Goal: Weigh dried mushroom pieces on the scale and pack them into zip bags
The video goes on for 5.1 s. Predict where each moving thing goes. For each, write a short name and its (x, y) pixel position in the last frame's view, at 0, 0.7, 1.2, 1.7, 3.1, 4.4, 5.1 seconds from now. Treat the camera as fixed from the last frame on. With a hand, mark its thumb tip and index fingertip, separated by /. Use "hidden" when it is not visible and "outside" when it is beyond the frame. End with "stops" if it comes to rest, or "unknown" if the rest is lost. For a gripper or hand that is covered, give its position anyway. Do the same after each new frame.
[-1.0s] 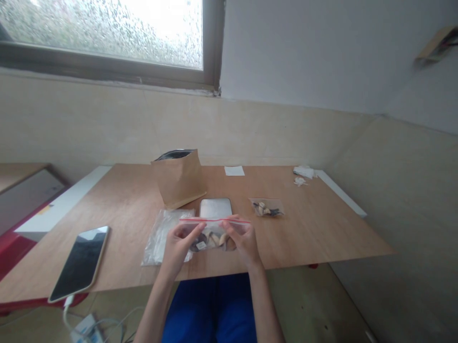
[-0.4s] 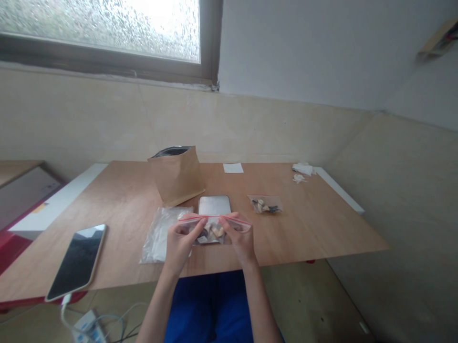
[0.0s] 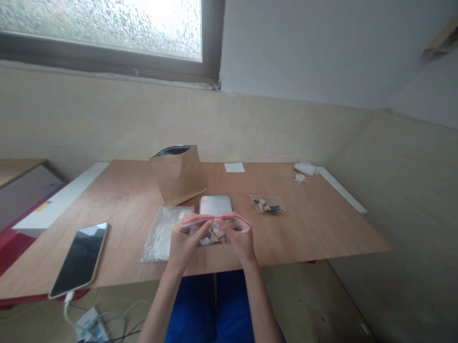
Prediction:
clear zip bag of dried mushrooms with red seal: (215, 231) (213, 232) (223, 231) (270, 216) stops
brown kraft paper pouch with red label: (178, 174) (178, 174) (178, 174) (178, 174) (193, 198) (185, 197) (185, 199)
left hand: (211, 221)/(212, 221) (205, 217)/(206, 222) (195, 208)/(215, 222) (155, 154)/(145, 144) (191, 215)/(192, 211) (169, 207)/(168, 203) (169, 211)/(169, 207)
right hand: (218, 219)/(218, 219) (231, 212)/(215, 225) (257, 206)/(240, 227) (283, 201)/(287, 199) (187, 204)/(183, 196) (219, 209)/(222, 203) (210, 215)/(203, 213)

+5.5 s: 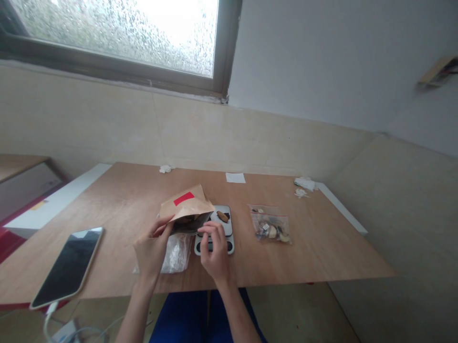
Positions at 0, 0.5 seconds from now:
left hand: (172, 222)/(173, 217) (181, 229)/(182, 223)
right hand: (206, 234)/(196, 229) (187, 218)/(185, 207)

